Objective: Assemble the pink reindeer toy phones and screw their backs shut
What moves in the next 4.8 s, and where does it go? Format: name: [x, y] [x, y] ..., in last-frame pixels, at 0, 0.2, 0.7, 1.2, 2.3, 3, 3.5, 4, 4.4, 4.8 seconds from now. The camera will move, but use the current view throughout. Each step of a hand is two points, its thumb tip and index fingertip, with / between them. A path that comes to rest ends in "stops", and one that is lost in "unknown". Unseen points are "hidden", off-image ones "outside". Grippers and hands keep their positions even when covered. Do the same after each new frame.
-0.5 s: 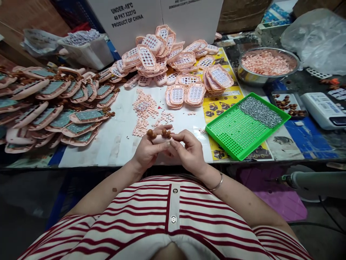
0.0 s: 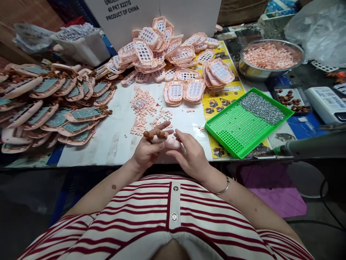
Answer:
pink reindeer toy phone: [167, 142] [164, 137] [165, 138] [180, 138] [188, 128] [173, 134] [188, 145] [196, 148] [197, 145] [198, 145]
grey electric screwdriver: [315, 147] [315, 147] [315, 147] [315, 147] [315, 147] [315, 147] [315, 147] outside [344, 107] [311, 101]
left hand: [167, 142]/[167, 124] [165, 138]/[167, 124] [160, 134]/[161, 127] [174, 133]/[173, 126] [183, 140]/[181, 123] [171, 128]/[177, 121] [194, 138]/[194, 129] [200, 139]/[203, 134] [203, 137]/[204, 133] [203, 135]/[204, 133]
right hand: [169, 150]/[168, 130] [170, 148]/[170, 130] [170, 150]/[167, 133] [174, 144]/[176, 136] [195, 127]/[192, 120] [173, 143]/[174, 138] [200, 147]/[189, 142] outside/[337, 121] [277, 109]/[272, 98] [249, 109]/[248, 100]

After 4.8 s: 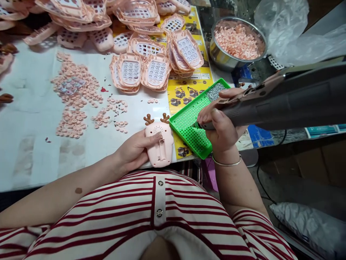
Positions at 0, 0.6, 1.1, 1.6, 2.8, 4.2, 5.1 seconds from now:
pink reindeer toy phone: [159, 143] [155, 146] [156, 148] [155, 148] [155, 152] [149, 155] [151, 138]
grey electric screwdriver: [278, 103] [273, 125] hidden [257, 131] [274, 108] hidden [282, 113]
left hand: [165, 133]/[168, 127] [161, 142]/[164, 132] [163, 144]/[167, 134] [164, 146]/[167, 135] [163, 148]/[163, 138] [161, 153]/[164, 141] [153, 132]/[158, 123]
right hand: [213, 107]/[214, 92] [220, 116]/[221, 102] [183, 137]/[201, 111] [162, 150]/[167, 133] [208, 111]/[215, 100] [135, 190]/[154, 148] [211, 113]/[219, 100]

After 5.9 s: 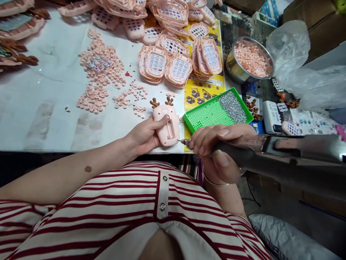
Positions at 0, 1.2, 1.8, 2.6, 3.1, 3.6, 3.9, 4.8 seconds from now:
pink reindeer toy phone: [166, 125] [165, 126] [166, 123] [169, 121] [170, 123] [162, 128] [155, 133] [14, 193]
grey electric screwdriver: [273, 159] [286, 121] [277, 144] [260, 162] [274, 167] hidden hidden hidden
left hand: [169, 117]/[171, 111] [171, 119]/[171, 111] [169, 115]/[169, 108] [170, 113]/[169, 107] [172, 115]/[171, 110] [139, 139]/[166, 122] [113, 165]/[149, 123] outside
right hand: [210, 158]/[224, 137] [229, 115]/[235, 105] [244, 131]/[250, 122] [169, 161]/[179, 148] [191, 177]/[200, 153] [208, 182]/[209, 144] [141, 160]/[144, 139] [112, 142]/[119, 135]

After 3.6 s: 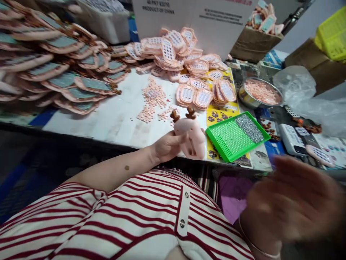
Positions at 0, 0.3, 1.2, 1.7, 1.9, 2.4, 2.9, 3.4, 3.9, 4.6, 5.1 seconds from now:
pink reindeer toy phone: [191, 137] [186, 140] [70, 181] hidden hidden hidden hidden hidden hidden hidden hidden
antlered back shell with circuit board: [95, 86] [95, 86] [95, 86] [95, 86] [101, 79] [157, 129] [156, 123] [153, 116] [149, 123] [161, 124] [164, 131]
pink keypad front shell: [203, 99] [203, 99] [203, 99] [203, 99] [203, 99] [203, 99] [204, 97] [183, 104] [174, 125] [183, 127] [186, 128]
left hand: [189, 134]/[198, 130] [178, 145]/[189, 129] [62, 160]/[51, 156] [114, 89]/[97, 66] [115, 88]/[96, 57] [160, 138]/[154, 110] [147, 105]/[167, 117] [143, 99]/[162, 106] [135, 102]/[159, 112] [147, 103]/[170, 108] [156, 110]/[175, 118]
right hand: [232, 165]/[229, 144] [181, 154]/[179, 143] [158, 143]/[160, 140] [159, 140]/[160, 141] [162, 139]/[162, 141] [169, 122]/[170, 120] [202, 107]/[200, 109] [191, 117]/[189, 120] [195, 121]/[177, 118] [192, 128]/[178, 126] [194, 130]/[182, 126]

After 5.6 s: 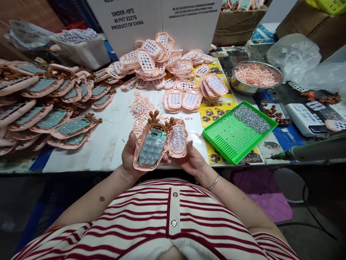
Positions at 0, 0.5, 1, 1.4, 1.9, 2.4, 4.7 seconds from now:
grey electric screwdriver: [315, 150] [315, 150] [315, 150] [315, 150] [315, 150] [315, 150] outside
antlered back shell with circuit board: [152, 147] [153, 151] [152, 140] [159, 134] [164, 134] [162, 140] [188, 151]
pink keypad front shell: [177, 139] [178, 138] [178, 137] [168, 134] [170, 134] [164, 143] [190, 152]
left hand: [134, 132]/[160, 128] [135, 135]/[162, 134] [143, 131]/[155, 122] [170, 135]/[167, 126] [177, 140]/[170, 126] [161, 129]/[165, 127] [193, 145]/[196, 140]
right hand: [190, 138]/[172, 137] [191, 139]/[172, 139] [188, 140]/[173, 133] [162, 146]/[167, 129] [159, 154]/[165, 132] [160, 153]/[163, 140] [318, 164]/[290, 144]

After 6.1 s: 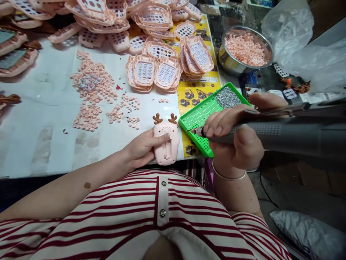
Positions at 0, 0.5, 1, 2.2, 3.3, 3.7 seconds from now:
grey electric screwdriver: [281, 134] [271, 123] hidden [282, 124] hidden [300, 103]
antlered back shell with circuit board: [166, 143] [166, 145] [165, 145] [165, 148] [162, 140] [161, 137]
pink keypad front shell: [167, 144] [166, 146] [166, 146] [166, 150] [163, 141] [162, 138]
left hand: [172, 134]/[175, 129] [174, 134]/[176, 132] [175, 134]/[176, 131] [174, 146]/[175, 137] unknown
right hand: [232, 132]/[226, 122] [199, 132]/[205, 95] unknown

